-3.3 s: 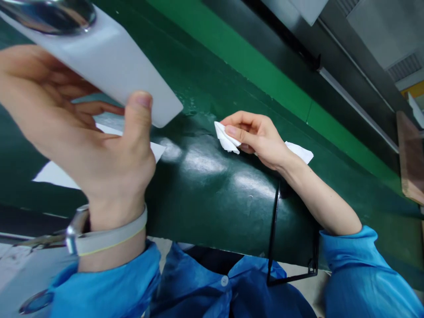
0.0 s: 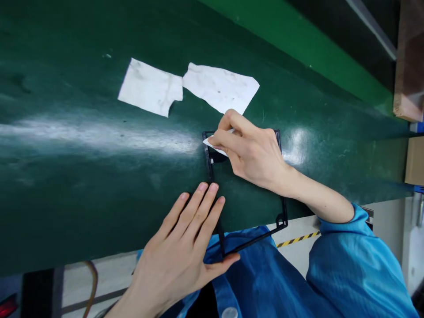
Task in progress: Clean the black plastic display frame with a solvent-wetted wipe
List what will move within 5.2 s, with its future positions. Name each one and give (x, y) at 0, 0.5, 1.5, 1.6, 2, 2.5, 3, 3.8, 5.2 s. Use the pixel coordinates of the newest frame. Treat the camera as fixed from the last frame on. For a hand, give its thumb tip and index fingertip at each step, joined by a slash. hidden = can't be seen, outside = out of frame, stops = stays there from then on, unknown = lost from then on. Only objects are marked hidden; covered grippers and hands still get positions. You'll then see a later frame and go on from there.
small folded white wipe: (215, 146) (216, 144) (203, 136) (209, 147) (208, 150) (206, 150) (205, 145) (202, 146) (208, 166)
right hand: (226, 136)/(212, 144) (235, 137)/(214, 146) (228, 131)/(214, 146) (226, 132)/(212, 147) (225, 135)/(214, 146) (228, 137)/(214, 148) (229, 136)/(214, 146) (231, 138)/(218, 147) (225, 153)/(222, 161)

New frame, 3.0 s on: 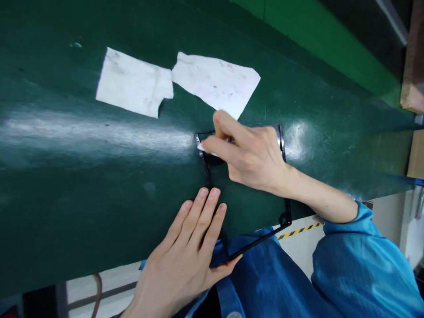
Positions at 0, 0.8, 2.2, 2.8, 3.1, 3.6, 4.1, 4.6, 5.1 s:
small folded white wipe: (203, 147) (200, 149) (207, 170) (206, 164) (205, 161) (223, 176) (209, 175) (222, 186) (247, 202)
black plastic display frame: (244, 187) (243, 184) (242, 185) (242, 184) (241, 182) (242, 181) (244, 179) (246, 179) (251, 194)
right hand: (228, 138)/(213, 147) (231, 140)/(217, 148) (225, 156)/(222, 163) (221, 157)/(221, 166) (223, 158)/(224, 169) (220, 168)/(220, 173) (224, 168)/(222, 171) (227, 177)/(218, 181) (234, 200)/(227, 188)

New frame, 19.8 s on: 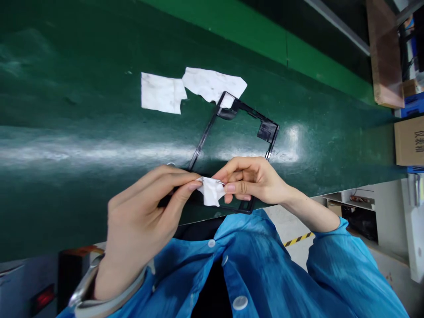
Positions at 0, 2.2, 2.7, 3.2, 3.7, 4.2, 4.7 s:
small folded white wipe: (212, 190) (209, 184) (240, 151) (230, 149) (222, 143) (219, 150) (215, 157)
black plastic display frame: (229, 155) (229, 155) (236, 162) (242, 163) (241, 162) (241, 158) (241, 156)
left hand: (195, 180)/(202, 184) (209, 199)/(211, 196) (211, 206)/(208, 184) (223, 229)/(221, 187) (220, 227)/(217, 187) (219, 223)/(216, 187) (209, 217)/(217, 189)
right hand: (221, 194)/(214, 183) (216, 200)/(201, 195) (246, 158)/(230, 158) (238, 153)/(225, 158) (228, 158)/(217, 163) unknown

